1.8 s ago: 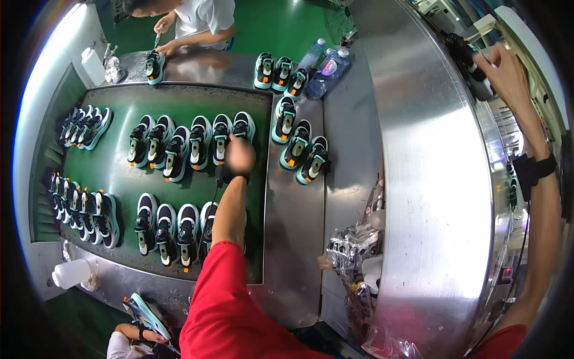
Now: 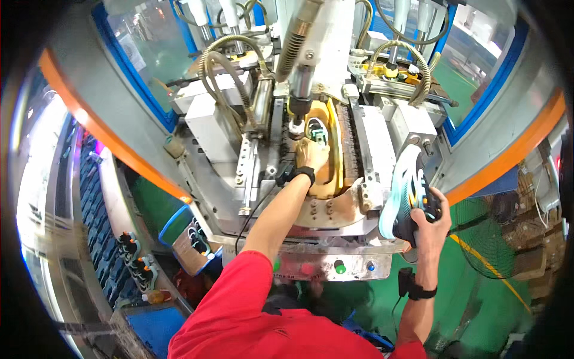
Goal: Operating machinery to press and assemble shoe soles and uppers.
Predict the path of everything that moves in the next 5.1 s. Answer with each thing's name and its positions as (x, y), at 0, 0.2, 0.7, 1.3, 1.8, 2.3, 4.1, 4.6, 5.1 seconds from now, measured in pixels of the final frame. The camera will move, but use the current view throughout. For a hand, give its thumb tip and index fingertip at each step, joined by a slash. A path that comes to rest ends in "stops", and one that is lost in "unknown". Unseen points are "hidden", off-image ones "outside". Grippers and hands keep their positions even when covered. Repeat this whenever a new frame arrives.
black and mint sneaker: (410, 197) (402, 170) (312, 142) (303, 149) (303, 149) (303, 149) hidden hidden hidden
black and mint sneaker: (317, 136) (308, 138) (208, 236) (212, 324) outside outside outside stops
black and mint sneaker: hidden hidden hidden hidden hidden hidden (54, 298) hidden (172, 279)
left hand: (326, 148)/(308, 139) (316, 148)/(306, 144) (209, 266)/(207, 250) (222, 329)/(221, 326) outside outside outside outside (190, 298)/(184, 279)
right hand: (415, 209)/(428, 187) (412, 171)/(421, 157) (316, 129)/(325, 122) (271, 243)/(268, 238) (205, 249)/(200, 244) (277, 238)/(280, 237) unknown

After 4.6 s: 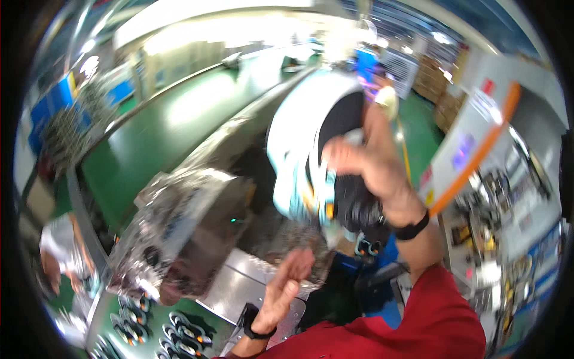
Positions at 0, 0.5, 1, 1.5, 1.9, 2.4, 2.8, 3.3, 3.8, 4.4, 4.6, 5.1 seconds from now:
black and mint sneaker: (318, 148) (468, 276) (487, 336) (493, 313) (472, 288) (476, 286) hidden hidden hidden hidden hidden hidden
black and mint sneaker: hidden hidden (484, 297) (476, 294) (449, 277) (388, 309) (282, 336) (191, 318) (187, 318) hidden hidden hidden
black and mint sneaker: hidden hidden hidden hidden hidden hidden (247, 82) (247, 82) (236, 85) (317, 163) (393, 220) (479, 318)
left hand: (296, 282)/(302, 254) (451, 290)/(449, 279) (477, 306)/(474, 295) (471, 296)/(469, 295) (441, 287)/(435, 278) (378, 317)/(372, 313) (283, 336)/(279, 337) (206, 319)/(192, 323) (206, 322)/(192, 325) (294, 292)/(276, 254) (384, 265)/(373, 240) (478, 310)/(473, 303)
right hand: (321, 149)/(320, 106) (465, 292)/(469, 278) (481, 344)/(486, 343) (494, 314)/(495, 318) (473, 286)/(477, 288) (413, 304)/(413, 301) (422, 268)/(422, 266) (268, 79)/(270, 68) (219, 68)/(223, 74) (299, 204)/(326, 108) (394, 249)/(436, 196) (476, 324)/(480, 320)

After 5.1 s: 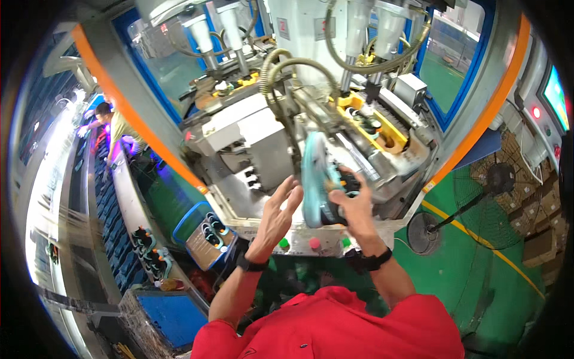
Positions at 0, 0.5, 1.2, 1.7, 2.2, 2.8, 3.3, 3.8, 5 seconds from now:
black and mint sneaker: (325, 181) (413, 170) (312, 132) (297, 136) hidden hidden hidden hidden hidden
black and mint sneaker: (366, 123) (319, 123) (215, 185) (200, 298) outside outside outside hidden hidden
black and mint sneaker: hidden hidden hidden hidden hidden hidden hidden (112, 346) (412, 170)
left hand: (298, 190)/(294, 178) (338, 137)/(319, 131) (221, 229)/(221, 219) (222, 307)/(220, 304) outside outside outside outside/(143, 354) (333, 141)/(315, 131)
right hand: (329, 193)/(337, 170) (421, 177)/(432, 165) (311, 123)/(325, 115) (275, 218)/(271, 214) (202, 225)/(197, 221) unknown

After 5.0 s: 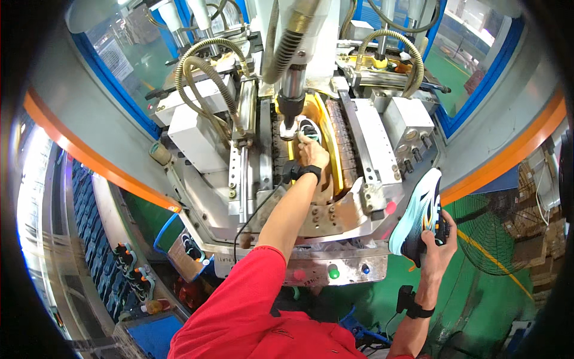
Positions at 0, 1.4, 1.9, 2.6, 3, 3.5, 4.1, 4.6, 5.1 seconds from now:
black and mint sneaker: (420, 217) (280, 145) hidden hidden hidden hidden hidden hidden hidden
black and mint sneaker: (309, 136) (222, 347) outside outside hidden hidden hidden hidden hidden
black and mint sneaker: hidden hidden hidden hidden hidden (160, 319) (411, 208) (408, 158) (295, 137)
black and mint sneaker: hidden hidden hidden hidden hidden hidden (340, 140) (305, 147) (181, 273)
left hand: (321, 149)/(300, 137) (224, 358)/(221, 354) outside outside outside (156, 346)/(152, 323) (348, 158)/(332, 151) (304, 149)/(298, 144) (177, 295)/(175, 277)
right hand: (428, 230)/(441, 209) (256, 247)/(254, 246) unknown

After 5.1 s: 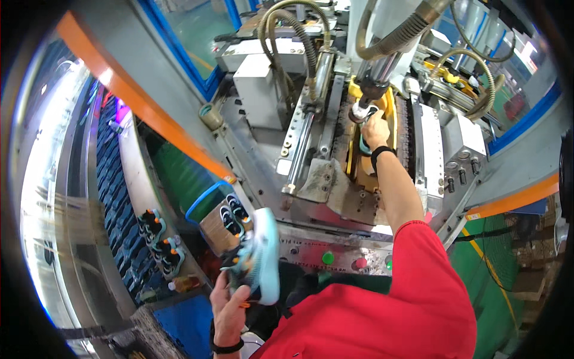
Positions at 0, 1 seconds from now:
black and mint sneaker: (254, 258) outside
left hand: (249, 283)/(242, 261) outside
right hand: (372, 123)/(382, 117) (214, 254)/(207, 250)

